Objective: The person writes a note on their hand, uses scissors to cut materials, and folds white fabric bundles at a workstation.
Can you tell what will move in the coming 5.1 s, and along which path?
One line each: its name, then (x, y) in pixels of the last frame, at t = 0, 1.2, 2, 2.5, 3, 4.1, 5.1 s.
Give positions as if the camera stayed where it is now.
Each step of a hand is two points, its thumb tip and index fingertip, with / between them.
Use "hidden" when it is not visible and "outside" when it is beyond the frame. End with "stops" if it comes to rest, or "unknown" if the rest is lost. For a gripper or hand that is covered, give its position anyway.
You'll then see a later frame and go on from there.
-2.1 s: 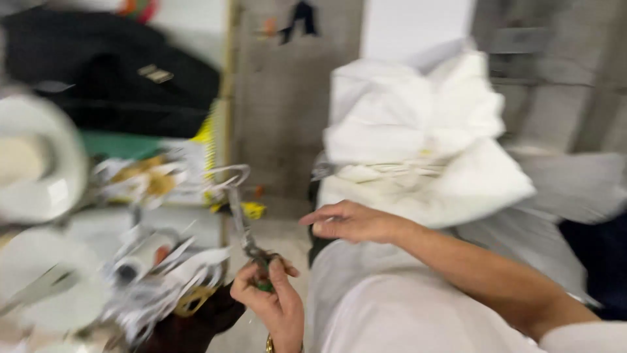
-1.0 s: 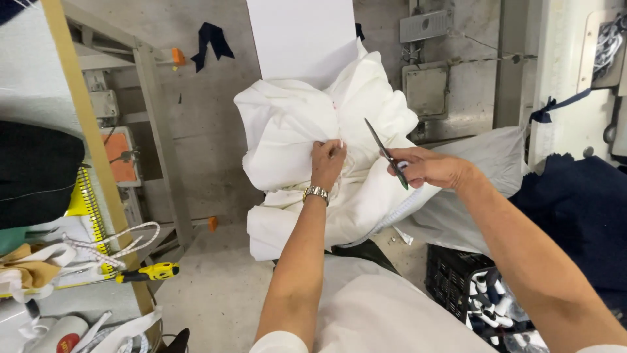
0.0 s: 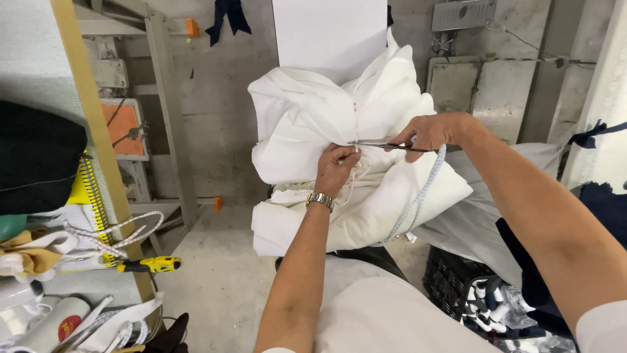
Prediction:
green-handled scissors: (389, 146) (391, 153) (393, 158) (394, 160) (421, 158) (363, 271) (113, 278)
thin white tie strip: (357, 147) (360, 149) (360, 150) (361, 150) (360, 170) (340, 301) (184, 260)
blue-and-white striped fabric strip: (421, 194) (417, 200) (416, 205) (413, 207) (415, 210) (408, 255) (345, 270)
left hand: (359, 156)/(358, 151) (363, 156)/(362, 152) (364, 156)/(363, 152) (365, 157)/(364, 154) (367, 169)/(368, 167) (359, 286)/(352, 282) (98, 281)/(103, 270)
right hand: (408, 167)/(390, 150) (399, 176)/(388, 157) (396, 182)/(386, 161) (403, 185)/(392, 168) (421, 187)/(407, 159) (362, 293)/(366, 270) (264, 259)/(270, 250)

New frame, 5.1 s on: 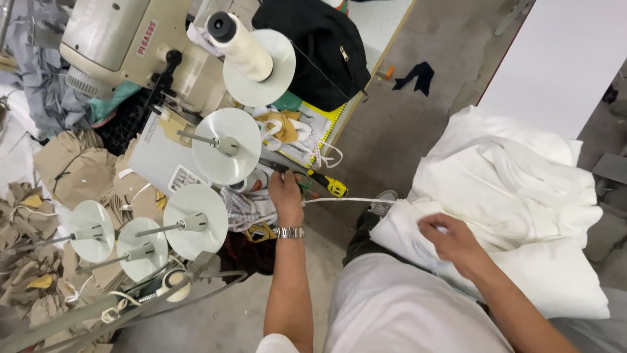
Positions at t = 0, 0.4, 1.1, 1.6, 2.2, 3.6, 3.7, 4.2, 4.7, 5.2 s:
green-handled scissors: (296, 178) (285, 136) (280, 137) (282, 119) (283, 131) (279, 123) stops
thin white tie strip: (338, 200) (322, 177) (305, 174) (311, 169) (305, 173) (296, 185) (292, 184) (285, 191) (287, 190) (317, 216)
blue-and-white striped fabric strip: (469, 284) (441, 276) (444, 275) (446, 275) (447, 270) (447, 270) (446, 268) (447, 269) (448, 266) (501, 253)
tan fabric scraps with white ties: (280, 126) (280, 126) (278, 138) (271, 143) (272, 140) (269, 139) (262, 136) (267, 140) (273, 145) (281, 149)
left hand: (287, 175)/(289, 171) (287, 137)/(266, 129) (278, 136)/(279, 132) (285, 119)/(277, 112) (275, 140)/(266, 130) (270, 152)/(267, 156) (264, 154)/(263, 158) (221, 168)/(209, 163) (258, 166)/(248, 157) (293, 208)/(296, 182)
right hand: (419, 227)/(419, 227) (458, 256)/(458, 259) (464, 249)/(463, 252) (466, 246)/(464, 248) (471, 247)/(469, 249) (468, 248)/(467, 252) (470, 249)/(468, 253) (469, 251)/(468, 255) (471, 252)/(469, 256) (468, 245)/(458, 238)

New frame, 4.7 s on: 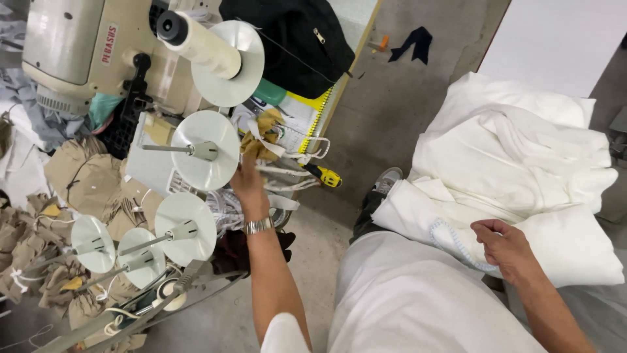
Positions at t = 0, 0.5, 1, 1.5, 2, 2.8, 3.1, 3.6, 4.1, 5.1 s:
thin white tie strip: (282, 179) (305, 210) (485, 144) outside (487, 259) (416, 202) (370, 207) (439, 230) (431, 223) (336, 217)
blue-and-white striped fabric strip: (453, 243) (503, 232) (519, 187) outside (514, 228) (424, 206) (388, 208) (449, 216) (435, 223) (341, 217)
left hand: (250, 158)/(240, 150) (280, 204)/(282, 176) (474, 169)/(482, 125) (503, 190)/(502, 204) (487, 164)/(493, 156) (405, 151)/(400, 162) (367, 169)/(358, 153) (466, 243)/(470, 195) (404, 167)/(421, 213) (326, 224)/(319, 213)
right hand: (476, 228)/(474, 231) (467, 225)/(457, 219) (473, 176)/(477, 201) outside (525, 236)/(518, 251) (447, 229)/(445, 251) (560, 228)/(562, 246) (509, 161)/(518, 184) (429, 194)/(417, 193) (388, 218)/(364, 217)

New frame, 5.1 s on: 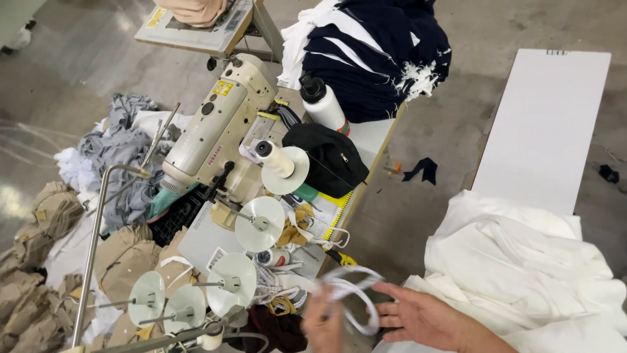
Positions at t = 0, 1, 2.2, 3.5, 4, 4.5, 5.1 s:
crumpled white fabric bundle: (519, 255) (519, 255) (519, 255) (519, 255) (519, 255) (519, 255) (581, 165)
folded white fabric bundle: (529, 333) (529, 333) (538, 333) (543, 337) (539, 305) (572, 260) (556, 242)
thin white tie strip: (348, 292) (273, 269) hidden hidden hidden hidden hidden
blue-and-white striped fabric strip: (353, 292) (266, 267) hidden hidden hidden hidden hidden
left hand: (339, 299)/(334, 286) (277, 285)/(244, 274) (464, 298)/(480, 282) (523, 313)/(527, 273) (517, 290)/(506, 267) (528, 274)/(558, 235) (522, 255)/(561, 222)
right hand: (390, 286)/(371, 287) (480, 312)/(470, 309) (525, 327)/outside outside (507, 314)/(494, 314) (540, 343)/(526, 337) outside

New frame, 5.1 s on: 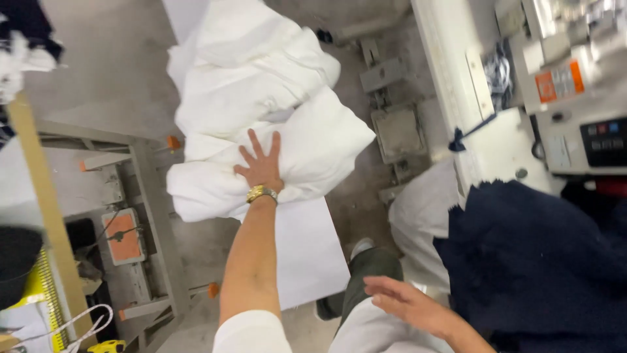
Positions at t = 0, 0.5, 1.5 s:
crumpled white fabric bundle: (250, 69) (221, 12) outside
folded white fabric bundle: (274, 162) (259, 124) (236, 71)
left hand: (272, 183)/(276, 132) (263, 143)/(262, 85) (239, 78)/(243, 38)
right hand: (376, 296)/(365, 280) (375, 223)/(364, 214) (215, 5)/outside

